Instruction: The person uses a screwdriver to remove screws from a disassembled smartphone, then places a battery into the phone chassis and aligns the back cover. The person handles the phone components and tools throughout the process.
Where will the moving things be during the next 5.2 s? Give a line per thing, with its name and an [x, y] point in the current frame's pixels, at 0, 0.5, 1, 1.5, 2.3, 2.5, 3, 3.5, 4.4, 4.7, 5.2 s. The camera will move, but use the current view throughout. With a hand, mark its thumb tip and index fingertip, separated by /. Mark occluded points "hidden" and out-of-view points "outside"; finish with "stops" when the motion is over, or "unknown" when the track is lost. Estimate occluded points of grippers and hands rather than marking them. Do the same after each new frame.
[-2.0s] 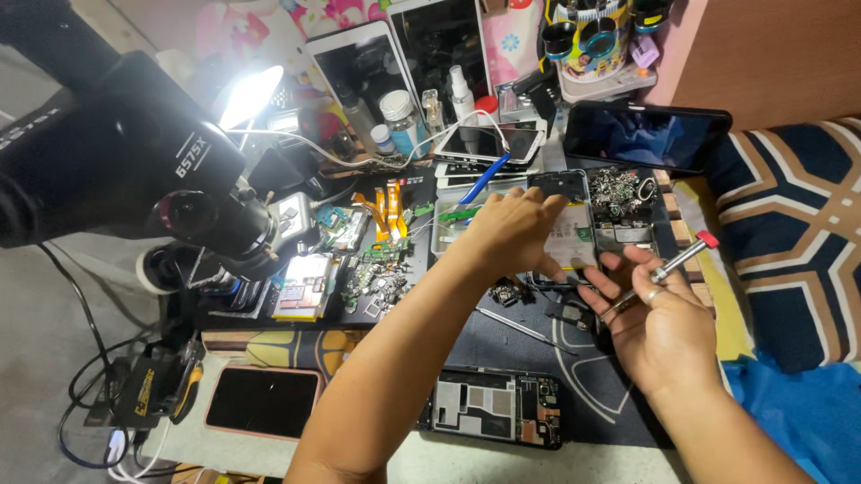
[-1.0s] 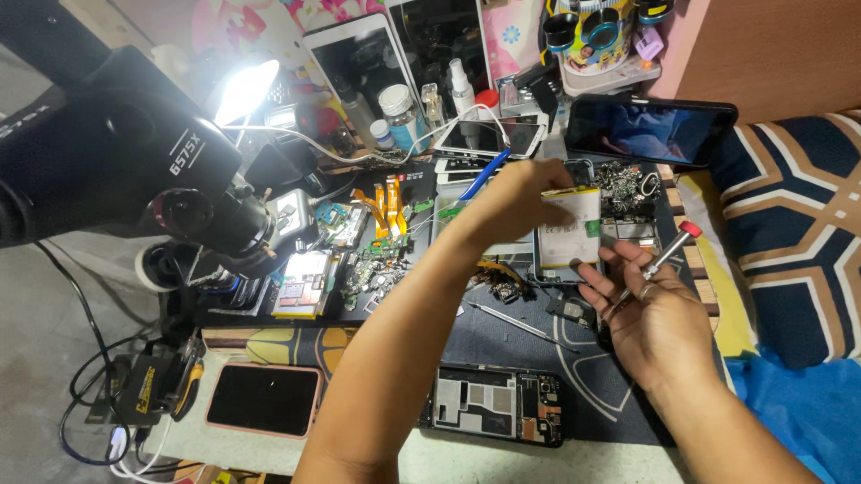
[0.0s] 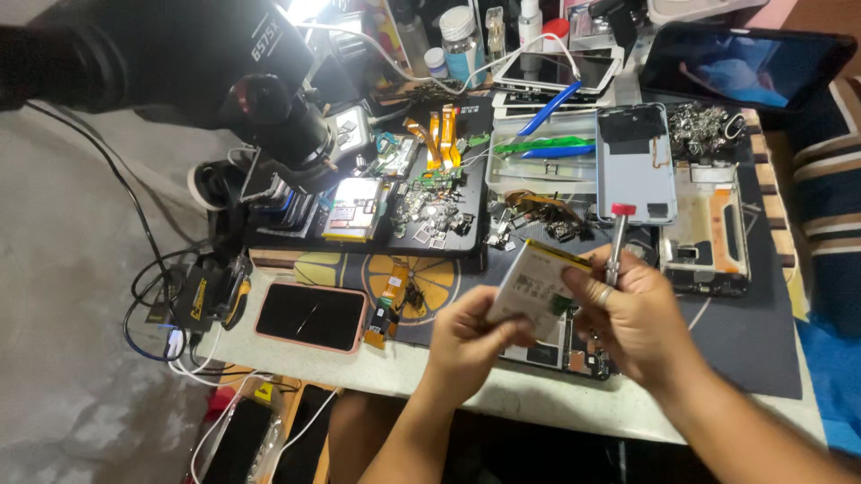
red-capped precision screwdriver: [613, 259] [603, 296] [624, 326] [632, 365] [626, 393] [620, 400] [598, 396] [610, 397] [611, 403] [611, 404] [595, 401]
white phone battery with green tab: [537, 292] [520, 322] [529, 351] [522, 335] [524, 331] stops
left hand: [519, 321]/[518, 302] [495, 331]/[483, 291] [507, 384]/[509, 336] [496, 369]/[508, 321] [496, 364]/[512, 316] [494, 365]/[513, 316] [502, 356]/[517, 316] [503, 361]/[522, 343] [511, 373]/[553, 347] [514, 373]/[558, 353] [519, 368]/[557, 347]
right hand: [577, 276]/[578, 274] [566, 327]/[565, 308] [594, 333]/[590, 339] [632, 361]/[610, 330] [630, 406]/[586, 342] [621, 401]/[563, 340] [615, 401]/[554, 344] [626, 406]/[565, 340] [636, 404]/[569, 352] [631, 404]/[568, 352] [648, 403]/[567, 351]

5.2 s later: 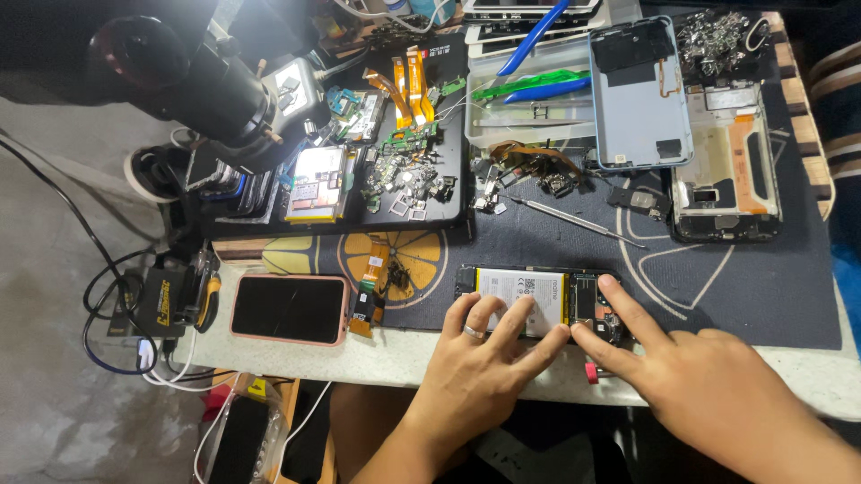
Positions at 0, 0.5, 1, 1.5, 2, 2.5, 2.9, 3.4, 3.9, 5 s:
red-capped precision screwdriver: [609, 372] [651, 366] [641, 369] [601, 387] [620, 370] [585, 355] [578, 371] [574, 368] [587, 353] [632, 264]
black motherboard cover plate: [632, 46] [632, 46] [632, 46] [632, 46] [632, 46] [632, 46] [632, 46] [657, 36] [568, 93] [549, 267]
left hand: [523, 351]/[564, 325] [523, 344]/[567, 324] [529, 353]/[575, 325] [560, 360]/[576, 329] [556, 351]/[589, 328] [574, 222]/[578, 212] [651, 40]/[652, 42] [666, 39]/[673, 29] [568, 125]/[560, 81] [521, 295]/[523, 288]
right hand: [669, 370]/[574, 321] [662, 380]/[607, 321] [659, 376]/[606, 320] [641, 376]/[615, 346] [647, 380]/[602, 325] [624, 354]/[609, 325] [595, 347]/[605, 294] [589, 343]/[600, 294] [634, 355]/[596, 315] [585, 276]/[584, 261]

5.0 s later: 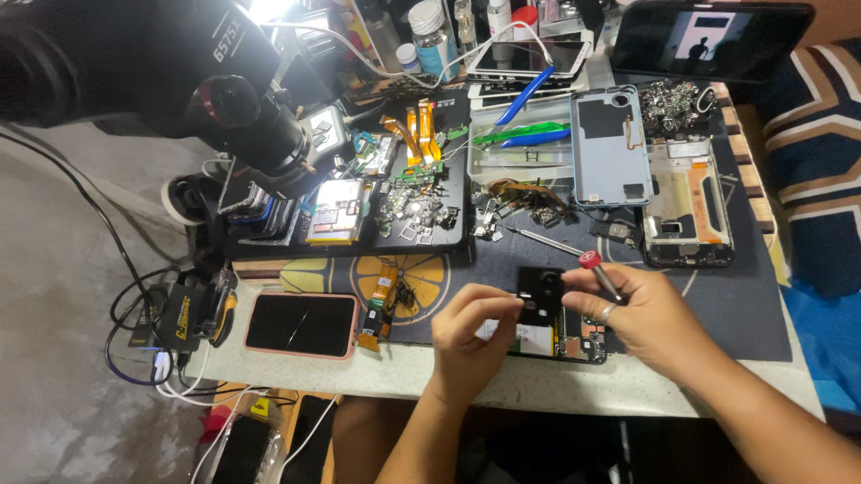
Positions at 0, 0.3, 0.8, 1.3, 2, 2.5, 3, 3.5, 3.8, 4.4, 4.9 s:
red-capped precision screwdriver: [611, 289] [612, 287] [661, 287] [718, 274] [721, 247] [720, 246] [705, 252] [673, 255] [667, 242] [691, 236] [693, 230]
black motherboard cover plate: [540, 294] [556, 303] [598, 304] [650, 287] [650, 258] [651, 254] [646, 238] [627, 254] [626, 258] [651, 271] [645, 263]
light blue phone back cover: [611, 147] [611, 147] [611, 147] [611, 147] [618, 150] [614, 132] [553, 193] [549, 225] [562, 234] [576, 260] [575, 254]
left hand: [514, 309]/[516, 301] [515, 312]/[517, 302] [498, 308]/[497, 300] [497, 303]/[498, 293] [600, 187]/[579, 160] [589, 171]/[573, 144] [492, 235]/[494, 205] [484, 251]/[489, 230] [493, 250]/[497, 234] [506, 296]/[537, 267] [491, 295]/[532, 269]
right hand: [570, 299]/[570, 287] [572, 298]/[575, 294] [619, 295]/[620, 291] [672, 282]/[677, 278] [670, 253]/[685, 246] [675, 246]/[685, 240] [666, 235]/[677, 232] [642, 248]/[633, 217] [636, 240]/[629, 234] [660, 235]/[643, 230] [657, 236]/[645, 220]

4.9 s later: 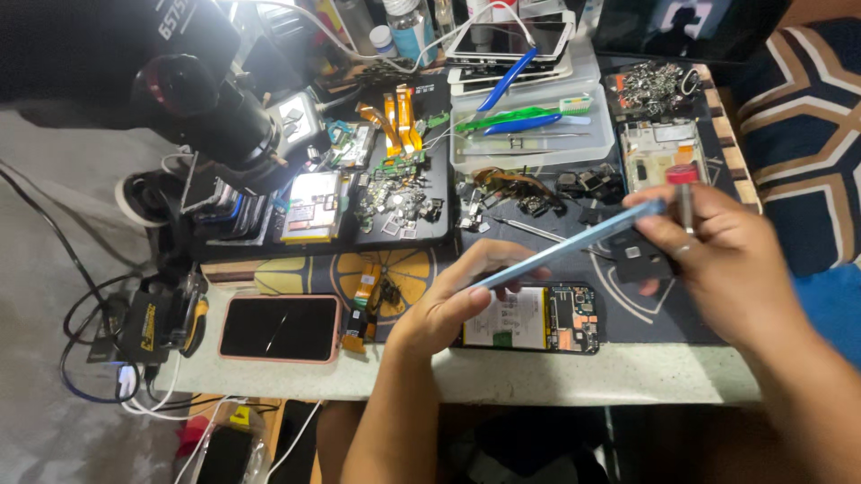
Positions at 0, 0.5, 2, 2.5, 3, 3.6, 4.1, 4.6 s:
red-capped precision screwdriver: [687, 218] [700, 339] [641, 315] [664, 311] [616, 360] [595, 352] stops
black motherboard cover plate: [636, 253] [662, 373] [615, 360] [639, 346] [619, 392] [617, 402] hidden hidden
light blue phone back cover: [568, 246] [517, 296] [540, 319] [529, 297] [537, 296] [540, 302] [533, 310] [529, 308]
left hand: [488, 293]/[526, 264] [461, 337]/[478, 293] [477, 354]/[493, 310] [472, 337]/[481, 297] [483, 338]/[490, 296] [488, 339]/[494, 295] [479, 346]/[487, 306] [478, 349]/[484, 310]
right hand: [652, 225]/[638, 210] [664, 344]/[652, 328] [615, 324]/[605, 309] [641, 307]/[630, 307] [604, 357]/[598, 315] [575, 370]/[590, 323] [577, 373]/[585, 325] [580, 382]/[583, 326]

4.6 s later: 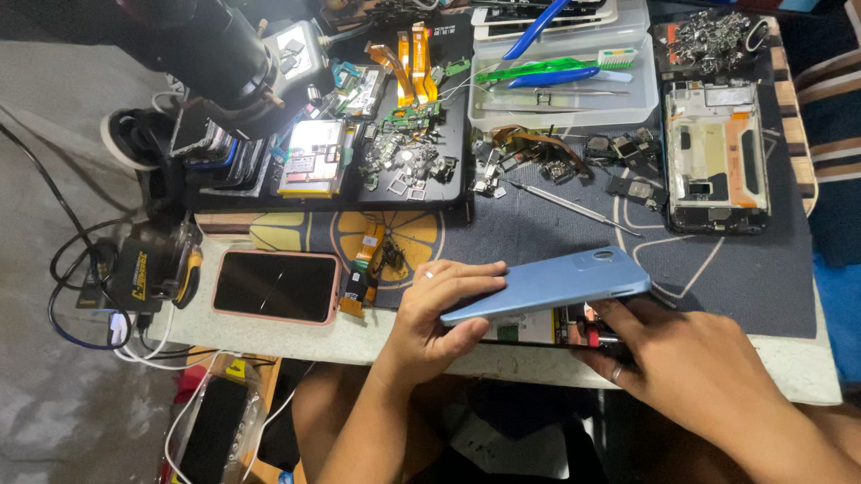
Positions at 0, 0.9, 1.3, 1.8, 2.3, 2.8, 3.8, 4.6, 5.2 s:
light blue phone back cover: [548, 284] [547, 287] [548, 285] [549, 284] [549, 277] [538, 256] [530, 238] stops
left hand: [489, 327]/[499, 284] [493, 331]/[499, 285] [494, 329]/[498, 283] [496, 329]/[500, 281] [495, 320]/[497, 277] [478, 263]/[491, 257] [482, 251]/[477, 205] [526, 298]/[545, 286] [523, 295]/[544, 283]
right hand: [592, 363]/[600, 303] [586, 362]/[601, 302] [587, 362]/[606, 305] [587, 362]/[597, 308] [587, 361]/[582, 298] [582, 357]/[564, 285] [589, 358]/[569, 281] [596, 356]/[568, 283] [601, 354]/[581, 283]

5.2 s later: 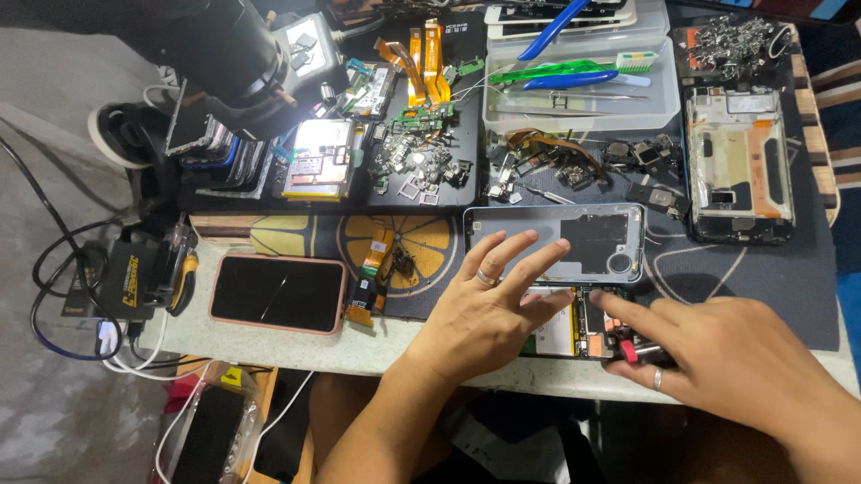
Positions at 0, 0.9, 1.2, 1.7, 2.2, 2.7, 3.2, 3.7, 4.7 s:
right hand: [621, 369]/[599, 294] [609, 365]/[589, 295] [606, 365]/[585, 294] [605, 365]/[588, 298] [603, 368]/[587, 298] [607, 369]/[602, 292] [606, 369]/[589, 297] [603, 368]/[585, 299] [612, 369]/[588, 297]

